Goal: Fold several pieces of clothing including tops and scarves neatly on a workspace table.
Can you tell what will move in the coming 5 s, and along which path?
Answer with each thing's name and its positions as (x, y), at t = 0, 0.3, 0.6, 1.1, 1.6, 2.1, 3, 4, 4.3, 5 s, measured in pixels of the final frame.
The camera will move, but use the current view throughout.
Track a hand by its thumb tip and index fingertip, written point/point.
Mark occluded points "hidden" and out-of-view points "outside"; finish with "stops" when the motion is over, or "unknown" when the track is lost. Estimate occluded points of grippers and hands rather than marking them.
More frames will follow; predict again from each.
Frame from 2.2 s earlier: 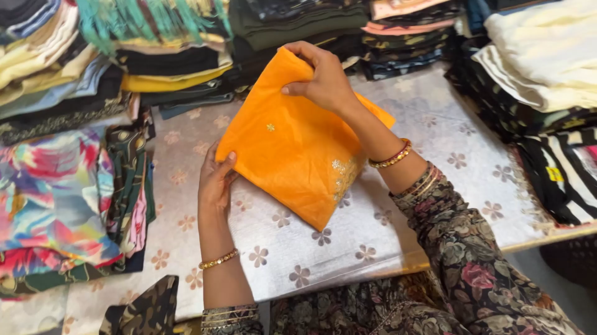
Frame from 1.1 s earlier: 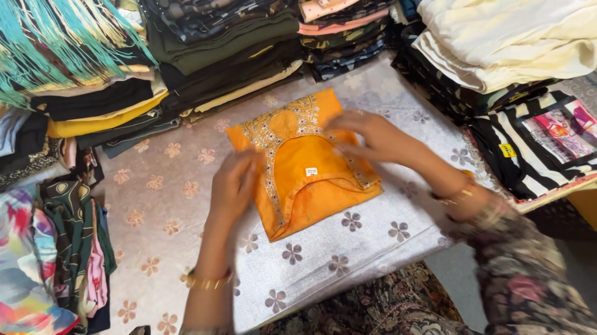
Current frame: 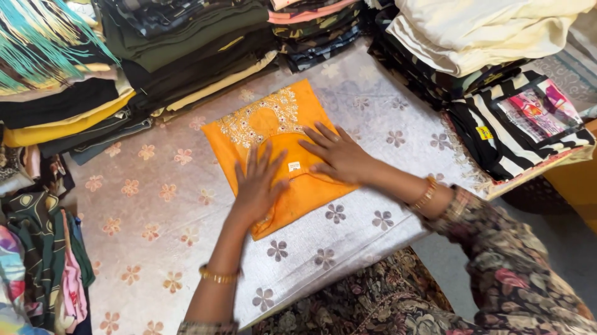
orange embroidered top: (283, 156) (282, 155) (282, 158) (284, 159) (290, 159) (285, 157) (286, 158) (290, 170) (290, 171) outside
left hand: (289, 182)/(284, 151) (304, 224)/(295, 187) (310, 274)/(303, 224) (269, 128)/(252, 106) (282, 171)/(271, 141) (290, 239)/(285, 204) (262, 219)/(253, 209) (260, 228)/(239, 181) (255, 232)/(231, 177) outside
right hand: (309, 171)/(300, 140) (331, 214)/(322, 173) (343, 235)/(327, 192) (266, 133)/(255, 112) (302, 151)/(295, 121) (339, 202)/(328, 169) (348, 169)/(335, 140) (350, 185)/(326, 136) (348, 181)/(323, 141) (121, 271)/(55, 221)

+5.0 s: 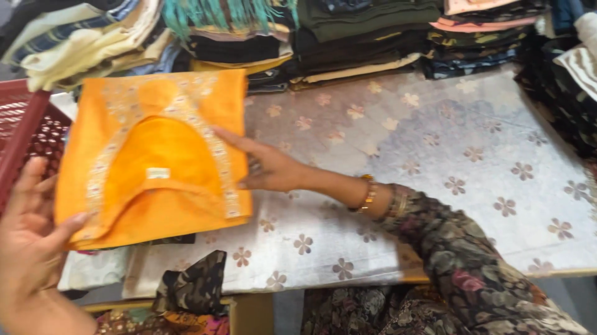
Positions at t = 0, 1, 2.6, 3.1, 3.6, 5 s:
orange embroidered top: (157, 156) (117, 164) (169, 162) stops
left hand: (89, 219)/(44, 163) (156, 125)/(131, 102) unknown
right hand: (239, 188)/(215, 130) (179, 201)/(154, 159) (405, 148)/(401, 121) (408, 153)/(403, 127) (408, 153)/(402, 130) (432, 148)/(413, 132)

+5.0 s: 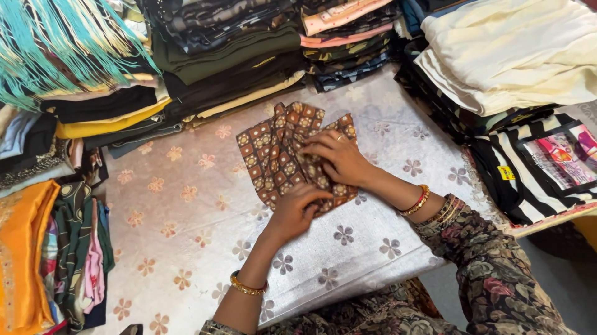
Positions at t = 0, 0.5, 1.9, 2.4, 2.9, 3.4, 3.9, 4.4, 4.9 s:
brown patterned cloth: (291, 156) (305, 157) (274, 163) (269, 161) (260, 166) (250, 173) (258, 185) (242, 124) (270, 128)
left hand: (319, 206)/(330, 196) (319, 209)/(306, 162) (318, 202)/(309, 181) (250, 171)/(245, 159) (191, 189)/(197, 177) (177, 191)/(182, 192) (159, 176)/(169, 180) (71, 102)/(71, 95) unknown
right hand: (326, 161)/(304, 151) (347, 118)/(342, 118) (360, 119)/(353, 124) (338, 128)/(338, 130) (327, 156)/(324, 140) (317, 167)/(319, 166) (336, 146)/(334, 147) (433, 1)/outside (521, 50)/(516, 58)

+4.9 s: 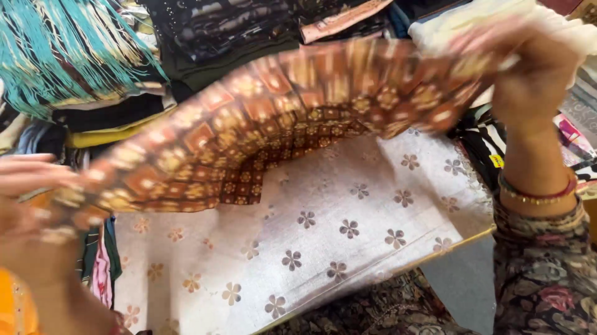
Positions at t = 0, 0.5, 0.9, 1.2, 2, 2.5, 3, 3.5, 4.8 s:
brown patterned cloth: (271, 126) (323, 221) (325, 226) (320, 221) (311, 221) (318, 231) (316, 229) (291, 219) (274, 217)
right hand: (479, 47)/(476, 53) (431, 207)/(432, 204) (387, 153)/(381, 152) (374, 141)/(369, 134) (261, 237)/(259, 231) (262, 195)/(259, 190) (260, 195)/(256, 185) (299, 210)/(291, 195) (360, 181)/(356, 180)

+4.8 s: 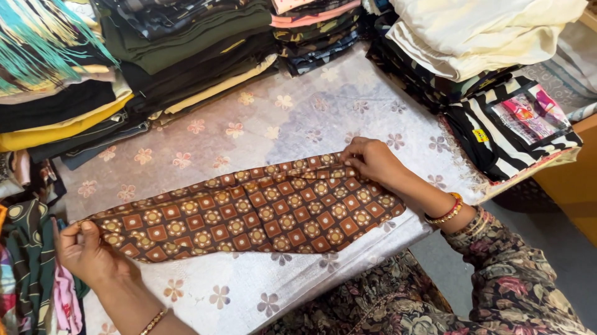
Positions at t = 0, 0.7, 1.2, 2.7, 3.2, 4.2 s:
brown patterned cloth: (257, 209) (254, 209) (251, 209) (262, 113) (276, 165) (271, 170)
left hand: (86, 219)/(80, 227) (86, 220)/(80, 229) (84, 220)/(77, 227) (129, 193)/(124, 191) (168, 243)/(169, 239) (159, 190)/(155, 188)
right hand: (345, 163)/(340, 163) (345, 156)/(343, 153) (339, 153)/(339, 152) (388, 96)/(386, 95) (403, 148)/(400, 143) (358, 104)/(360, 100)

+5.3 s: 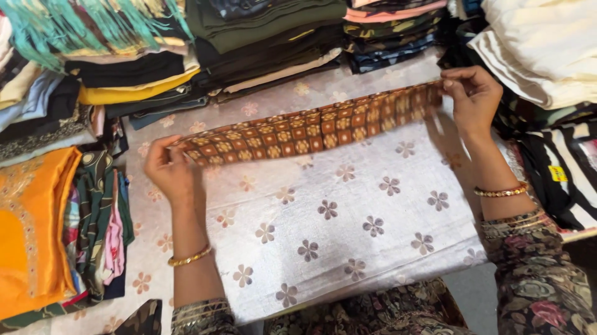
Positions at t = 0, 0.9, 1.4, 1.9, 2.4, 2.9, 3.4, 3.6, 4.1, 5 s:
brown patterned cloth: (310, 128) (322, 131) (297, 142) (295, 140) (319, 127) stops
left hand: (182, 147)/(184, 139) (232, 184)/(237, 178) (238, 183)/(244, 179) (234, 181)/(241, 175) (312, 130)/(317, 128) (319, 128)/(325, 116) (342, 143)/(337, 116) (343, 145)/(337, 118) (339, 140)/(336, 117) (307, 135)/(302, 125)
right hand: (446, 79)/(447, 79) (437, 96)/(435, 92) (324, 147)/(320, 146) (318, 161)/(299, 151) (344, 108)/(338, 96) (342, 116)/(340, 97) (356, 114)/(353, 92) (352, 110)/(346, 88) (343, 119)/(339, 105) (353, 120)/(344, 95)

